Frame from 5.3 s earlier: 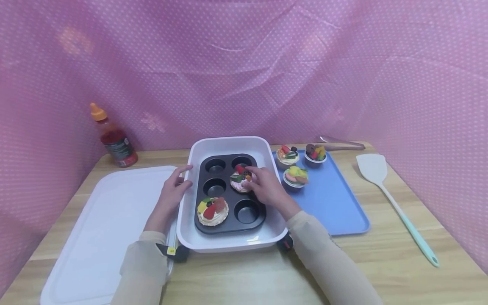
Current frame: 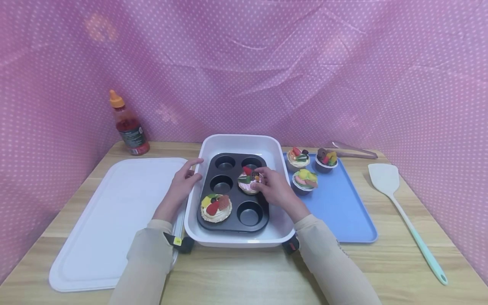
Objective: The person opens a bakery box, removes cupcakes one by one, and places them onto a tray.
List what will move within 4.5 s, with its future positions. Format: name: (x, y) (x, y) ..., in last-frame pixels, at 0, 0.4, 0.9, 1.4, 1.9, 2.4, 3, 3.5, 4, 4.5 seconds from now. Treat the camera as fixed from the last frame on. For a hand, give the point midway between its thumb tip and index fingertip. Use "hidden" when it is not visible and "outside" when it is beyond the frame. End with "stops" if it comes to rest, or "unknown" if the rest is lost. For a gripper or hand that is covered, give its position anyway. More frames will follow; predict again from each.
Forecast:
pink-frosted cupcake with fruit topping: (250, 181) (250, 181) (250, 181) (251, 181) (251, 181) (251, 181) (251, 178) (254, 174) (256, 171) (256, 170)

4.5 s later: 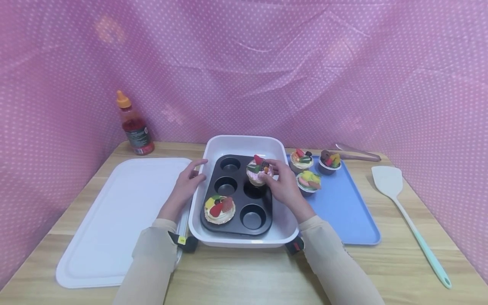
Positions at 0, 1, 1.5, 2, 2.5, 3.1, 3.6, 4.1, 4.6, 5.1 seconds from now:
pink-frosted cupcake with fruit topping: (260, 171) (270, 166) (298, 161) (324, 163) (341, 170) (336, 181) (334, 183) (334, 183) (337, 185) (337, 186)
right hand: (260, 168) (271, 162) (299, 157) (327, 158) (343, 166) (338, 177) stops

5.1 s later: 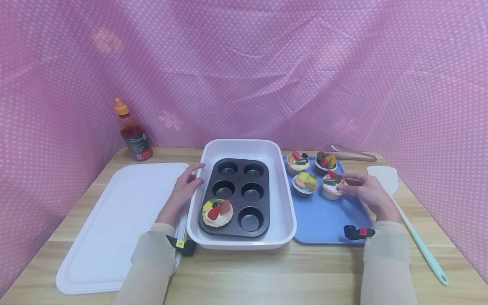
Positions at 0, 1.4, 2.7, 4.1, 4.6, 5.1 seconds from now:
right hand: (335, 180) (286, 162) (230, 185) (215, 204) (214, 210) (214, 211)

